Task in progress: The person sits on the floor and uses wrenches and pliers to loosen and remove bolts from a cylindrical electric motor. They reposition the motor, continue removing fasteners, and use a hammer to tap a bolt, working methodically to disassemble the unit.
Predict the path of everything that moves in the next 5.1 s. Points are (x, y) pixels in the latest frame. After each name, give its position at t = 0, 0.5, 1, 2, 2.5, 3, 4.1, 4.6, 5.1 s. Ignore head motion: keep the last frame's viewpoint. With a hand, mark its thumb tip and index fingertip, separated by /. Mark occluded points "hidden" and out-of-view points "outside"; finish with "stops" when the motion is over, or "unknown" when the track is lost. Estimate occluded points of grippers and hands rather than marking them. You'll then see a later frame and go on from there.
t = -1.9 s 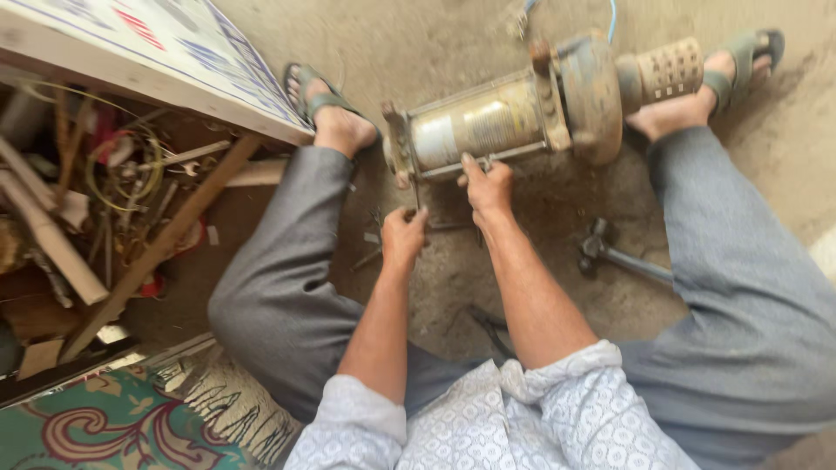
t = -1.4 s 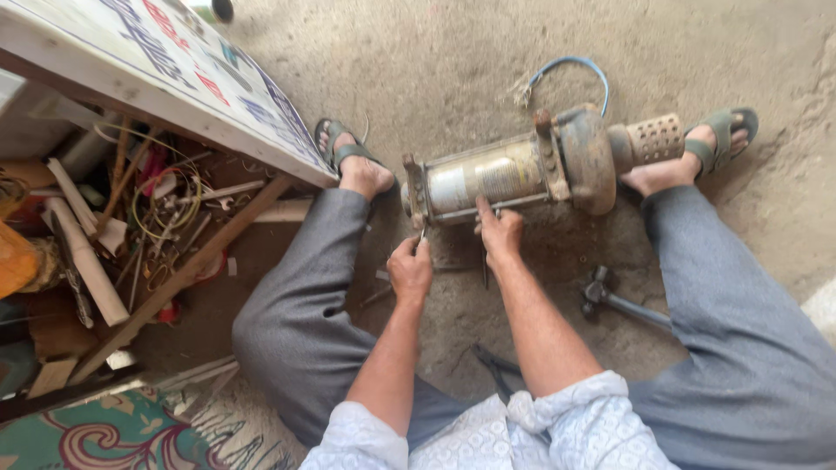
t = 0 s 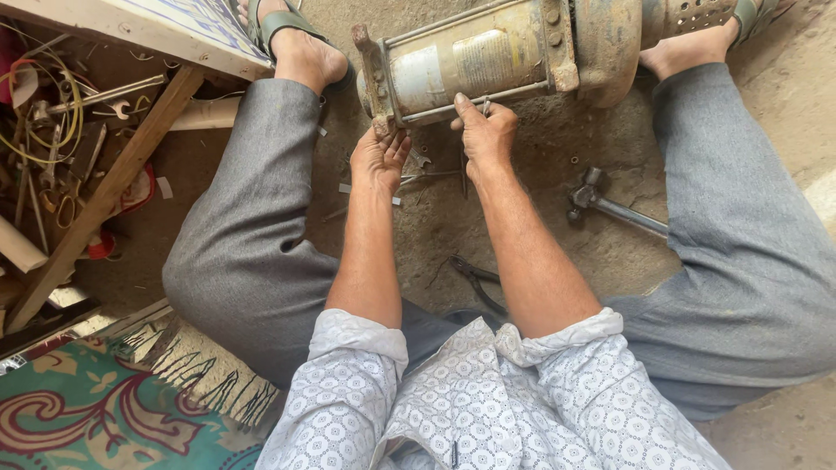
right hand: (457, 97)/(461, 115) (458, 98)/(464, 115) (457, 97)/(464, 113) (460, 89)/(464, 102) (460, 87)/(465, 98) (462, 86)/(466, 96) (460, 90)/(466, 107) stops

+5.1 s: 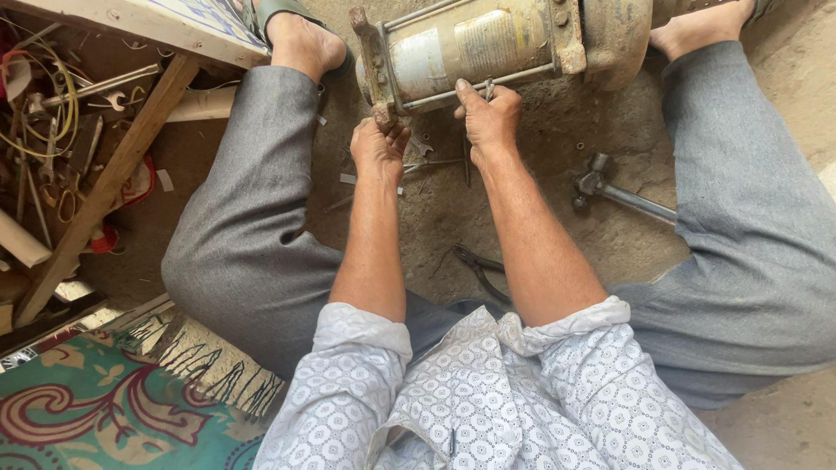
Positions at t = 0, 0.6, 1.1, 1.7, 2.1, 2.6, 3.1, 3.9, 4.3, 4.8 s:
open-ended steel wrench: (415, 142) (415, 142) (415, 142) (415, 142) (415, 142) (415, 142) (415, 142) (400, 129) stops
shiny double open-ended wrench: (490, 94) (487, 93) (477, 98) (475, 95) (483, 136) (477, 189) (494, 186) (504, 181) (489, 173) (533, 126)
left hand: (382, 105)/(378, 107) (378, 104)/(379, 106) (375, 103)/(377, 104) (368, 99)/(376, 102) (377, 147)/(368, 145) (400, 163)/(387, 159) (352, 157)/(327, 148) (399, 138)/(376, 128) (391, 133)/(380, 133) (391, 131)/(382, 130)
right hand: (458, 82)/(465, 97) (456, 78)/(463, 95) (451, 72)/(451, 103) (447, 77)/(447, 98) (466, 140)/(471, 141) (464, 193)/(476, 183) (474, 189)/(487, 184) (494, 182)/(496, 185) (488, 178)/(489, 174) (532, 131)/(535, 127)

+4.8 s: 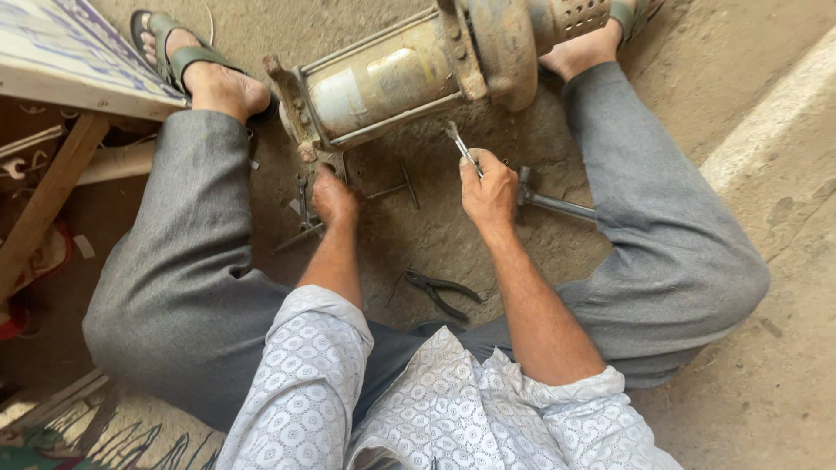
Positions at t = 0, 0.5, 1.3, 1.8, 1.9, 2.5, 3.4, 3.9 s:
open-ended steel wrench: (342, 170) (343, 171) (330, 164) (314, 166) (314, 166) (316, 169) (321, 162) (322, 162)
shiny double open-ended wrench: (466, 153) (491, 134) (489, 156) (487, 148) (488, 148) (487, 146) (485, 143) (491, 159)
left hand: (336, 170)/(327, 171) (357, 180)/(345, 181) (333, 170)/(331, 171) (318, 168)/(312, 163) (319, 170)/(313, 163) (322, 177)/(316, 173) (325, 168)/(319, 152) (332, 156)/(322, 140)
right hand: (466, 157)/(469, 154) (487, 131)/(491, 118) (484, 129)/(491, 116) (478, 136)/(488, 115) (478, 136)/(487, 116) (477, 136)/(488, 116) (477, 136)/(487, 117) (476, 143)/(486, 145)

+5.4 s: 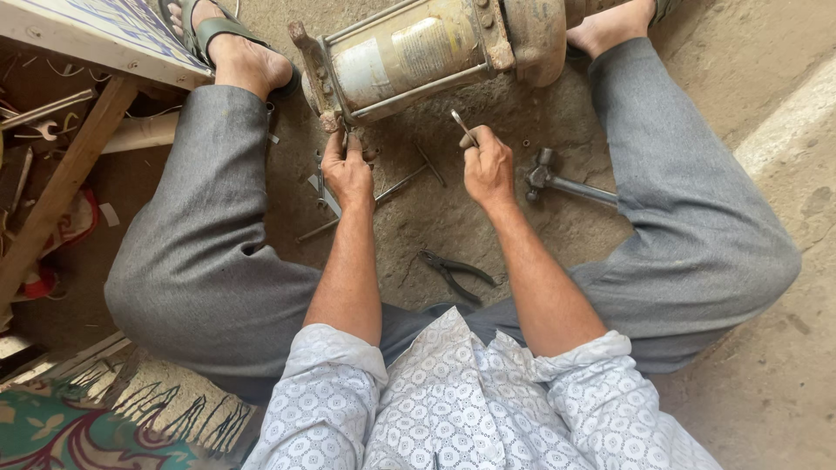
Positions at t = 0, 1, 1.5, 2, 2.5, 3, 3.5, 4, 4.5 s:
shiny double open-ended wrench: (466, 132) (477, 200) stops
dark-handled pliers: (448, 269) (440, 271) (447, 173) (465, 126) (450, 121) (452, 119) (442, 117) (444, 118) (436, 132)
right hand: (476, 146)/(470, 147) (441, 265)/(448, 264) (443, 186)/(442, 182) (455, 164)/(463, 164) (439, 157)/(448, 162) (454, 160)/(450, 154) (444, 168)/(441, 160) (454, 171)/(446, 149) (444, 180)/(437, 156)

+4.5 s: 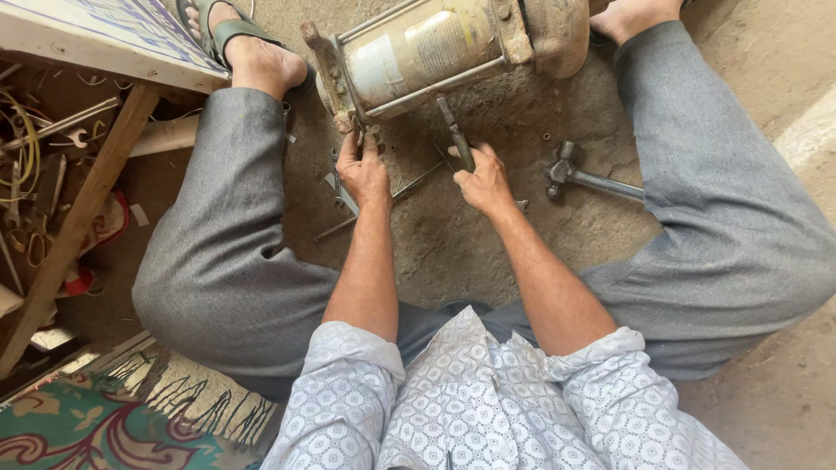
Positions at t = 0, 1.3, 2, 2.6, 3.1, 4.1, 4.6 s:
dark-handled pliers: (455, 129) (452, 119) (451, 120) (442, 125) (432, 126) (440, 125) (434, 128)
right hand: (463, 176)/(456, 152) (462, 157)/(459, 152) (465, 154)/(461, 149) (450, 173)/(445, 150) (437, 181)/(435, 166) (449, 157)/(442, 147) (447, 174)/(438, 164)

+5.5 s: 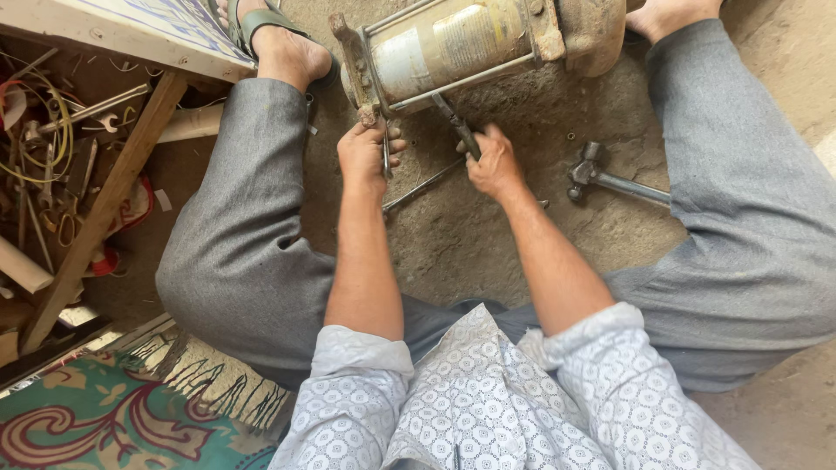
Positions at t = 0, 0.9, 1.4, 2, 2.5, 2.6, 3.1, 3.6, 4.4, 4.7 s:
open-ended steel wrench: (387, 149) (448, 209) stops
left hand: (380, 123)/(385, 120) (364, 117)/(365, 116) (367, 104)/(373, 102) stops
right hand: (470, 154)/(464, 149) (464, 163)/(457, 155) (465, 164)/(457, 157) (461, 165)/(455, 160) stops

